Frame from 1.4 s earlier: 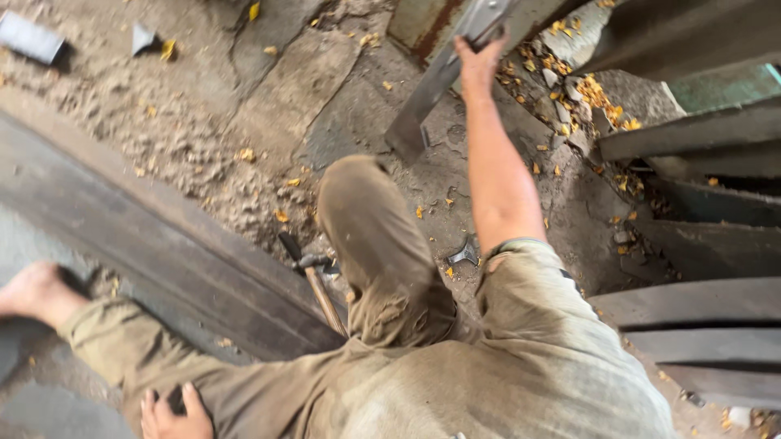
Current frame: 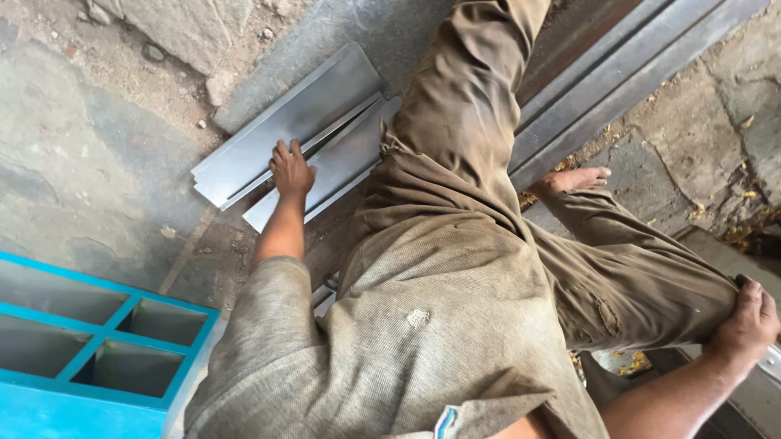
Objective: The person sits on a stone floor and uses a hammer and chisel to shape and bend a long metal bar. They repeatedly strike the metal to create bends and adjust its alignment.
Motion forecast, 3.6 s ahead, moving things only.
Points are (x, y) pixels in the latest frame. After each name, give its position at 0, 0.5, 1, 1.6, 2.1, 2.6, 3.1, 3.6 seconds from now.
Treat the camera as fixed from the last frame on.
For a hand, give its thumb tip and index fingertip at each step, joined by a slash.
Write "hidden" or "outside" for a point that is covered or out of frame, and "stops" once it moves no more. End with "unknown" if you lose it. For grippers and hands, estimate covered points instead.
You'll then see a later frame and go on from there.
grey sheet metal panel with folded edge: (288, 122) (262, 217) (180, 210) outside outside outside stops
wide steel chisel: hidden hidden (457, 84) (455, 88) (468, 76) outside outside outside
wooden-handled hammer: (429, 73) (429, 73) (429, 73) (429, 73) hidden hidden hidden (477, 100)
left hand: (312, 164)/(296, 146) (300, 224)/(294, 223) (178, 267)/(162, 267) outside unknown
right hand: (752, 290)/(739, 282) (770, 79)/(766, 64) (539, 48)/(537, 47) (439, 113)/(458, 107) (464, 88)/(484, 82) outside outside/(478, 10) outside

